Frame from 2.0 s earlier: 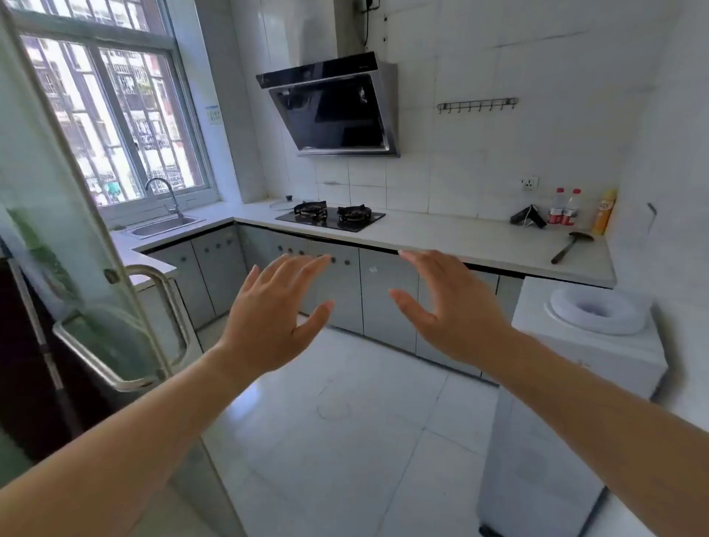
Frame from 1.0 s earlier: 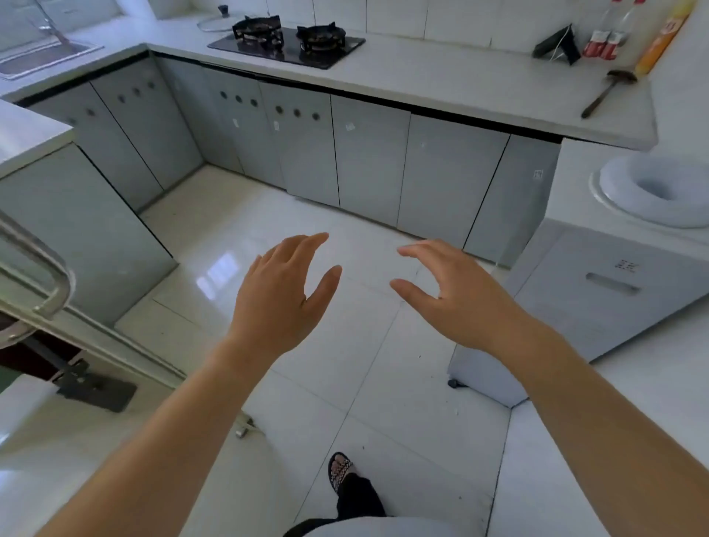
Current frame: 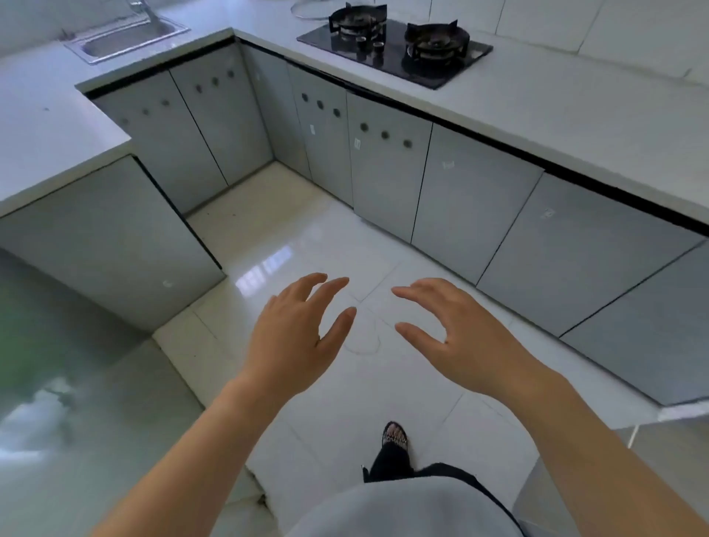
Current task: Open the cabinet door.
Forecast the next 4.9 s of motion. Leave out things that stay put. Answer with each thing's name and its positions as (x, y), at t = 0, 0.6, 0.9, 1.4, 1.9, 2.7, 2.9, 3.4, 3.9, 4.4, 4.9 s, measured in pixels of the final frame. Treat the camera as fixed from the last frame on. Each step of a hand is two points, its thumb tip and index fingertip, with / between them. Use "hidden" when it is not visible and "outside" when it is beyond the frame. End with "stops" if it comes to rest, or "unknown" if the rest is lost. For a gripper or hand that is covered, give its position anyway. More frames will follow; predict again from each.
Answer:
left hand: (352, 309)/(346, 277) (339, 159)/(334, 149) (316, 98)/(315, 90) (313, 54)/(314, 48) (334, 32)/(335, 28) (324, 55)/(332, 54) (321, 58)/(329, 56) (325, 78)/(332, 74) (334, 98)/(342, 91) (335, 106)/(340, 89) (335, 105)/(339, 86)
right hand: (397, 322)/(388, 285) (372, 158)/(373, 136) (344, 100)/(347, 86) (343, 58)/(345, 52) (357, 33)/(358, 30) (343, 61)/(352, 63) (336, 61)/(345, 63) (335, 81)/(344, 79) (344, 106)/(352, 98) (352, 108)/(360, 97) (362, 113)/(368, 102)

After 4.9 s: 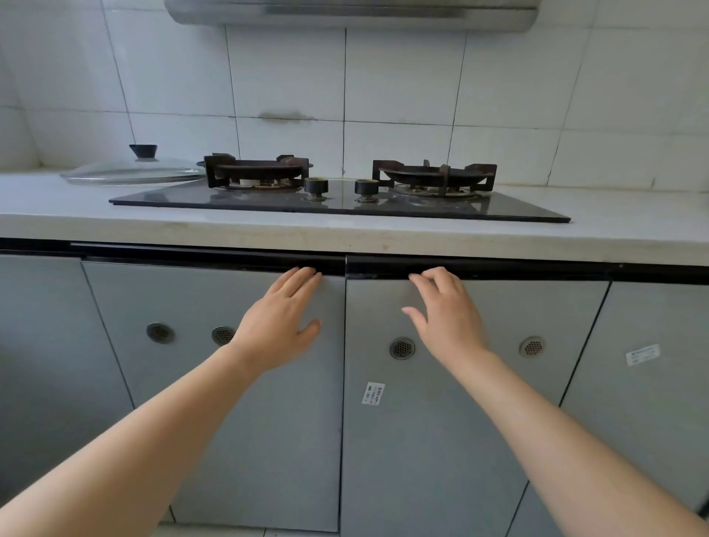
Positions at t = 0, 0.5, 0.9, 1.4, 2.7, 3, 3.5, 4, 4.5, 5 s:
grey vented cabinet door, right-hinged: (449, 399) (456, 418) (456, 426) (447, 425) outside outside outside outside outside outside
left hand: (320, 315)/(317, 266) (341, 321)/(338, 297) (355, 326)/(362, 325) (365, 338)/(368, 344) outside/(593, 527) outside outside outside outside outside
right hand: (409, 312)/(417, 282) (418, 316)/(424, 290) (422, 317)/(429, 295) (422, 289)/(433, 277) (682, 435)/(665, 385) outside outside outside outside outside

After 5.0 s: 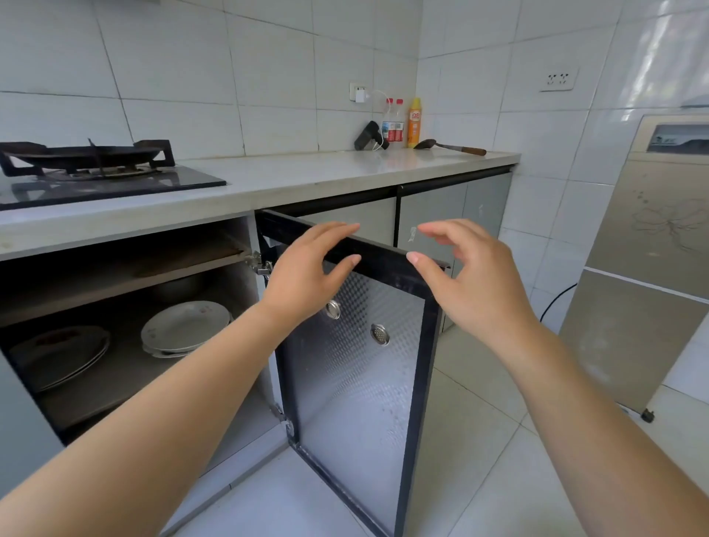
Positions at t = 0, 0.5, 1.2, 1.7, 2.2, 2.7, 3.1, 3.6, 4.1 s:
grey vented cabinet door, right-hinged: (352, 371) (259, 346) stops
grey vented cabinet door, left-hinged: (20, 437) (20, 437) (20, 437) (20, 437) outside outside outside outside hidden
left hand: (356, 254)/(356, 220) (122, 359)/(137, 334) outside outside outside outside outside outside unknown
right hand: (412, 250)/(417, 227) (193, 358)/(200, 332) outside outside outside outside outside outside unknown

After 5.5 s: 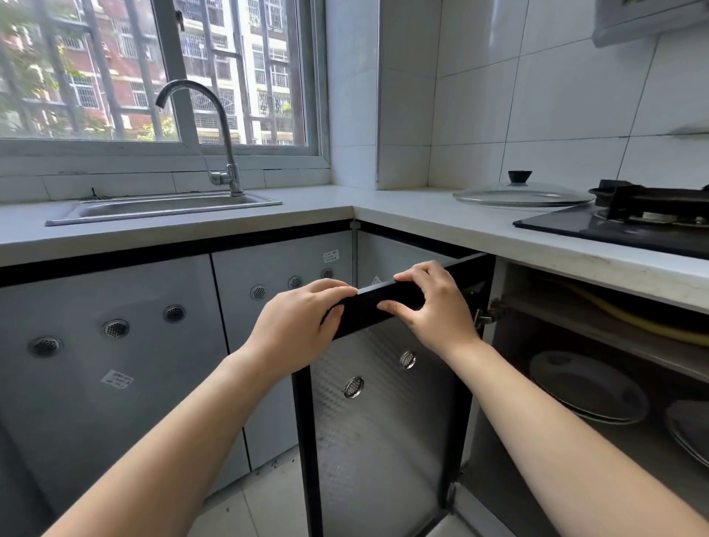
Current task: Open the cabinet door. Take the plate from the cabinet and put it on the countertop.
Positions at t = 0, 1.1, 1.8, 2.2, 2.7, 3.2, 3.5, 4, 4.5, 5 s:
grey vented cabinet door, left-hinged: (388, 404) outside stops
stack of white plates with pink flowers: (692, 430) (692, 430) (692, 430) (692, 430) (692, 430) outside outside outside outside outside
left hand: (340, 303)/(358, 292) (544, 392)/(555, 357) outside outside outside outside outside outside outside outside
right hand: (379, 305)/(396, 282) (588, 434)/(586, 399) outside outside outside outside outside outside outside outside

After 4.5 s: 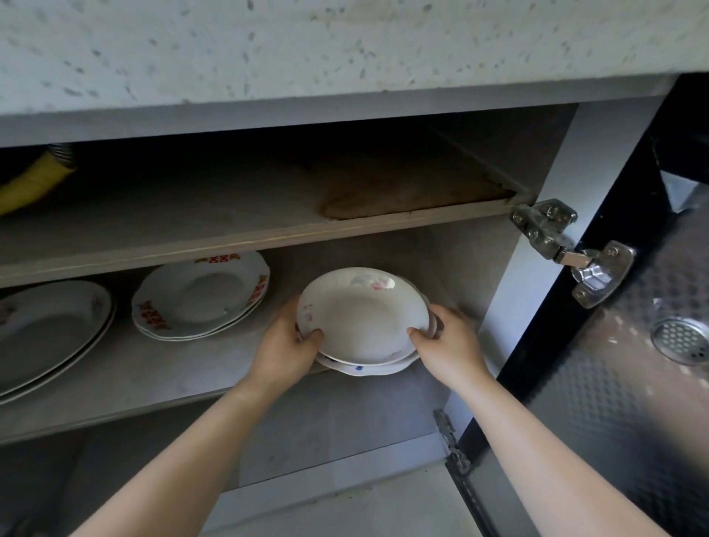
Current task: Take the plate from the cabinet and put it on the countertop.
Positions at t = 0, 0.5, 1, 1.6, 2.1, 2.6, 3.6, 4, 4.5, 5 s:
stack of white plates with pink flowers: (363, 319) (363, 330) (364, 374) hidden hidden hidden hidden hidden hidden hidden
left hand: (320, 331)/(317, 298) (314, 333)/(318, 300) (304, 373)/(305, 321) unknown
right hand: (409, 326)/(414, 308) (421, 339)/(408, 313) (426, 395)/(420, 357) unknown

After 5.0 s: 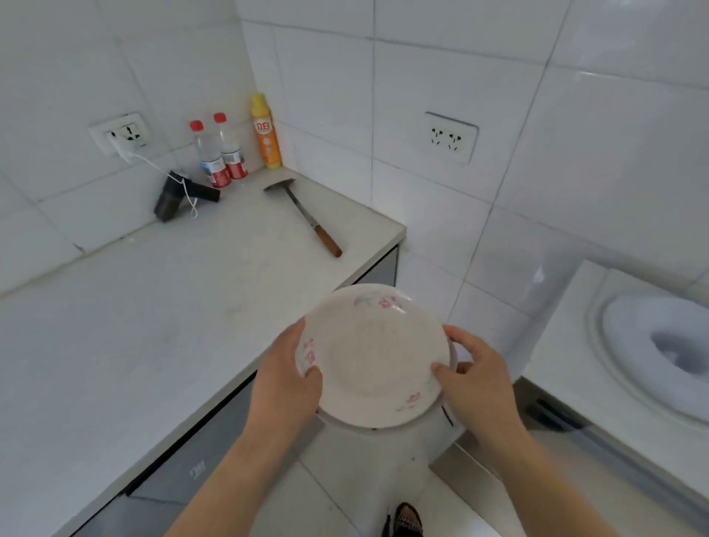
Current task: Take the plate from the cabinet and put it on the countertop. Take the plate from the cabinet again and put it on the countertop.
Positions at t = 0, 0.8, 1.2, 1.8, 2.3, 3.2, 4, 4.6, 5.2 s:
stack of white plates with pink flowers: (373, 357) (268, 245) (260, 227) (256, 212) (248, 210) (251, 212) (251, 212) (251, 212) hidden
left hand: (314, 365)/(308, 315) (227, 250)/(214, 228) (226, 231)/(214, 216) (232, 215)/(218, 208) (228, 211)/(213, 204) (254, 224)/(250, 215) (253, 219)/(252, 217) (225, 264)/(216, 265) outside
right hand: (433, 364)/(439, 325) (304, 237)/(301, 215) (291, 219)/(286, 204) (279, 202)/(274, 192) (271, 203)/(266, 191) (266, 213)/(260, 211) (266, 207)/(260, 206) (235, 242)/(226, 248) outside

